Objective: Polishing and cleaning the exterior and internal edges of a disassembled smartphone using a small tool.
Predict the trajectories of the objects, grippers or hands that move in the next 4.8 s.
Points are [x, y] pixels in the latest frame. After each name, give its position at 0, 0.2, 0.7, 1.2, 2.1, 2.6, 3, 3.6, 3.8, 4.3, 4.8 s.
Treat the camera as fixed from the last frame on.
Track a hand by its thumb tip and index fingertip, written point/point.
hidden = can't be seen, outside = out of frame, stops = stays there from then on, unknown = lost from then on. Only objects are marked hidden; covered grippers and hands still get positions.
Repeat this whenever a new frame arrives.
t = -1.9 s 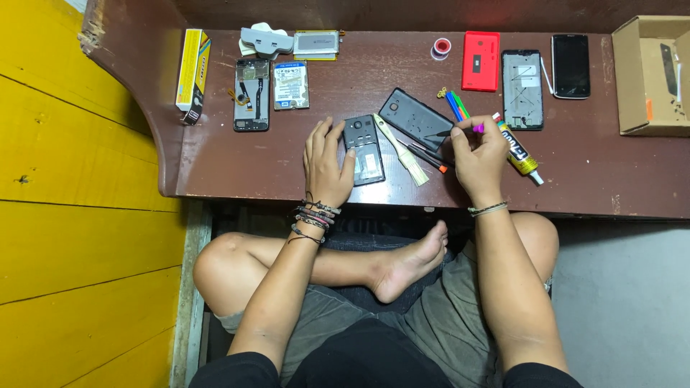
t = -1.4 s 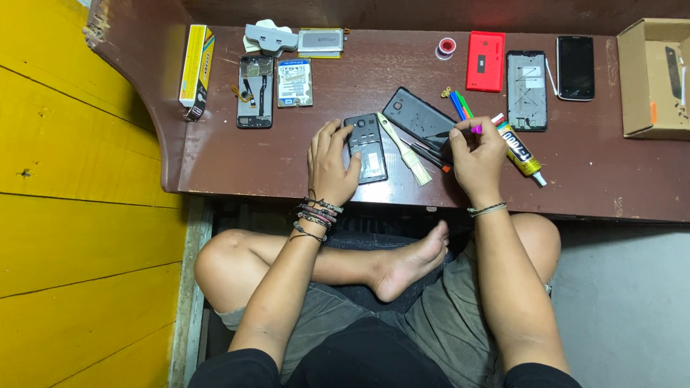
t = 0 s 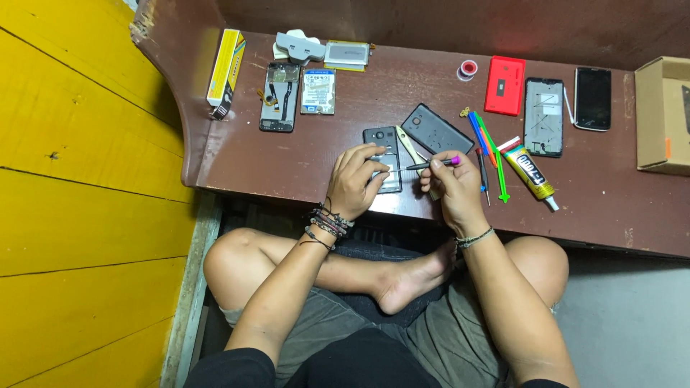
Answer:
precision screwdriver with magenta cap: [426, 165] [426, 165] [427, 165] [422, 169] [423, 168] [422, 167] [423, 166] [429, 165] [436, 171] [428, 181] [427, 182]
left hand: [390, 172]/[387, 169] [390, 171]/[387, 169] [390, 172]/[387, 170] [386, 171]/[385, 169] [385, 170]/[384, 168] [386, 170]/[385, 164] [385, 170]/[384, 164] [389, 171]/[385, 161] [393, 181]/[389, 161] [392, 187]/[392, 158] [392, 188]/[391, 159]
right hand: [435, 161]/[435, 158] [434, 160]/[434, 157] [434, 162]/[434, 159] [427, 171]/[430, 165] [428, 170]/[431, 164] [430, 165]/[430, 161] [433, 167]/[433, 163] [437, 164]/[439, 161] [439, 166]/[446, 160] [428, 178]/[430, 170] [424, 181]/[426, 173]

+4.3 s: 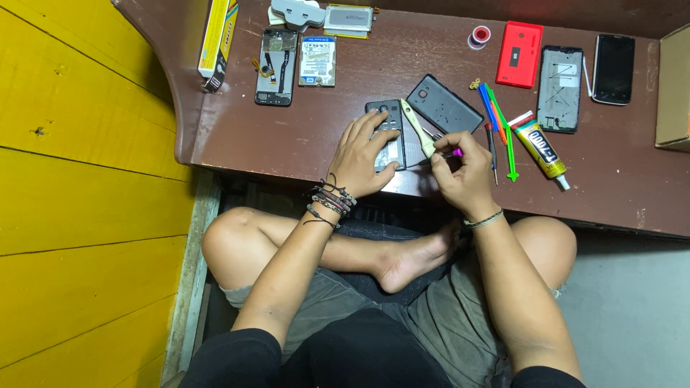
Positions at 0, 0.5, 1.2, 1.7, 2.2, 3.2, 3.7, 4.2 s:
precision screwdriver with magenta cap: [434, 158] [433, 160] [422, 160] [416, 159] [420, 160] [470, 123] [449, 136] [429, 144]
left hand: [397, 165]/[397, 134] [396, 166]/[396, 135] [396, 166]/[396, 137] [395, 166]/[395, 138] [397, 167]/[396, 138] [396, 165]/[395, 139] [392, 150]/[386, 142] [390, 150]/[387, 144]
right hand: [434, 156]/[437, 147] [431, 159]/[433, 150] [411, 161]/[411, 145] [412, 160]/[409, 145] [414, 163]/[412, 145] [475, 122]/[485, 109] [454, 136]/[467, 124] [433, 143]/[444, 130]

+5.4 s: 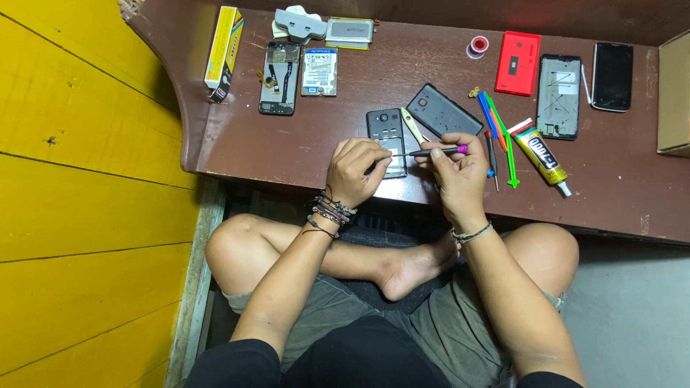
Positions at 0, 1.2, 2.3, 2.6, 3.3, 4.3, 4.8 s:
precision screwdriver with magenta cap: [432, 152] [430, 151] [434, 150] [436, 152] [385, 178] [373, 178] [371, 170]
left hand: [390, 157]/[389, 155] [392, 156]/[391, 155] [393, 158]/[393, 152] [384, 155]/[385, 140] [370, 181]/[365, 160] stops
right hand: [437, 150]/[447, 138] [438, 147]/[447, 136] [439, 146]/[448, 135] [442, 148]/[452, 134] [385, 180]/[375, 168] [380, 172]/[373, 164] [383, 164]/[389, 172]

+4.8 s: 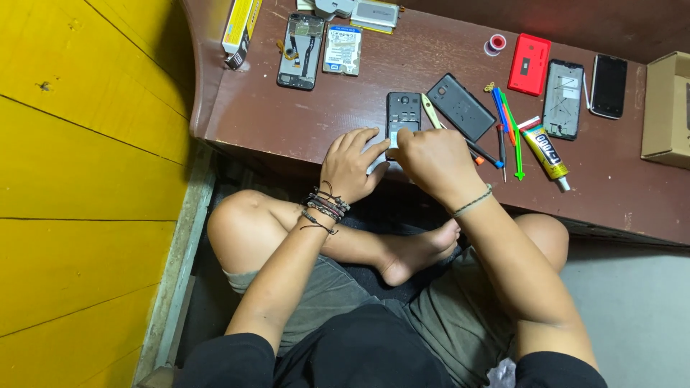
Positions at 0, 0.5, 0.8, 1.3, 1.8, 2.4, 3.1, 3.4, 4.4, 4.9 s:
precision screwdriver with magenta cap: [397, 151] [395, 151] [405, 148] [465, 134] [516, 133] [494, 126] [487, 126] [488, 131] [480, 143] [479, 143]
left hand: [389, 161]/[390, 140] [387, 162]/[389, 143] [385, 162]/[388, 141] [386, 161]/[387, 141] [459, 144]/[462, 115] [454, 144]/[446, 132] [446, 142]/[438, 128] [442, 136]/[438, 123] [442, 131]/[441, 130] [441, 131]/[441, 130]
right hand: [409, 145]/[415, 153] [406, 150]/[411, 150] [411, 153]/[416, 142] [467, 139]/[468, 131] [512, 139]/[515, 131] [493, 135]/[496, 127] [484, 134]/[486, 127] [489, 138]/[489, 128] [486, 144]/[484, 136] [484, 145]/[483, 137]

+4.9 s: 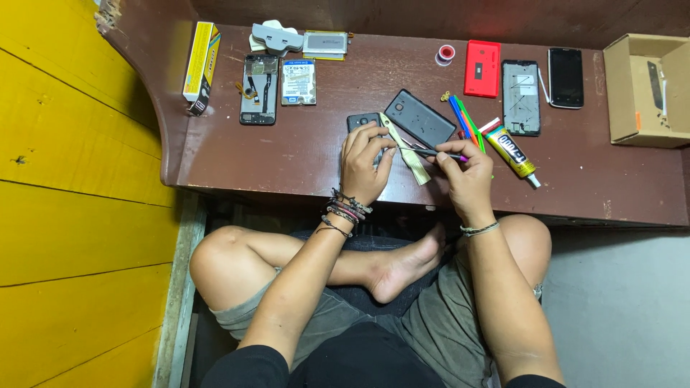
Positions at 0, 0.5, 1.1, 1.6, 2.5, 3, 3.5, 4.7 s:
precision screwdriver with magenta cap: [436, 153] [435, 153] [437, 153] [442, 149] [399, 108] [387, 106] [380, 109] [460, 127]
left hand: [394, 148]/[394, 146] [395, 149]/[396, 149] [397, 151]/[397, 151] [383, 148]/[377, 123] [383, 175]/[374, 139] stops
right hand: [441, 155]/[439, 147] [438, 158]/[441, 147] [439, 151]/[445, 139] [444, 149]/[453, 134] [400, 115]/[396, 96] [392, 112]/[384, 100] [384, 105]/[394, 99] [464, 131]/[462, 122]

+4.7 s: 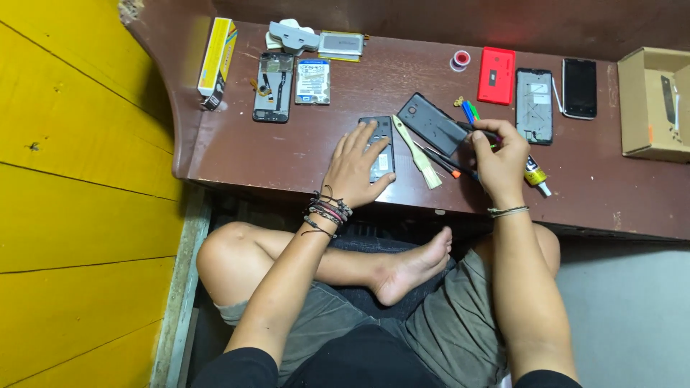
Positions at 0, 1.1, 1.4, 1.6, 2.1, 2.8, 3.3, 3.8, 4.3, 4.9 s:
precision screwdriver with magenta cap: [474, 130] [451, 139] [438, 151] [433, 150] [432, 153] [433, 153] [439, 156] [438, 150] [400, 121] [374, 109]
left hand: [394, 175]/[386, 140] [384, 145]/[382, 132] [396, 149]/[394, 137] [393, 148]/[395, 139] [395, 150]/[395, 147] [396, 151]/[397, 147] [403, 157]/[405, 152] [403, 155]/[395, 132] [382, 167]/[374, 145] [380, 169]/[374, 149]
right hand: [478, 134]/[476, 126] [456, 141]/[453, 133] [446, 151]/[443, 144] [442, 153]/[437, 145] [440, 154]/[436, 148] [440, 154]/[436, 148] [447, 153]/[442, 151] [440, 153]/[440, 145] [394, 122]/[388, 112] [379, 114]/[372, 106]

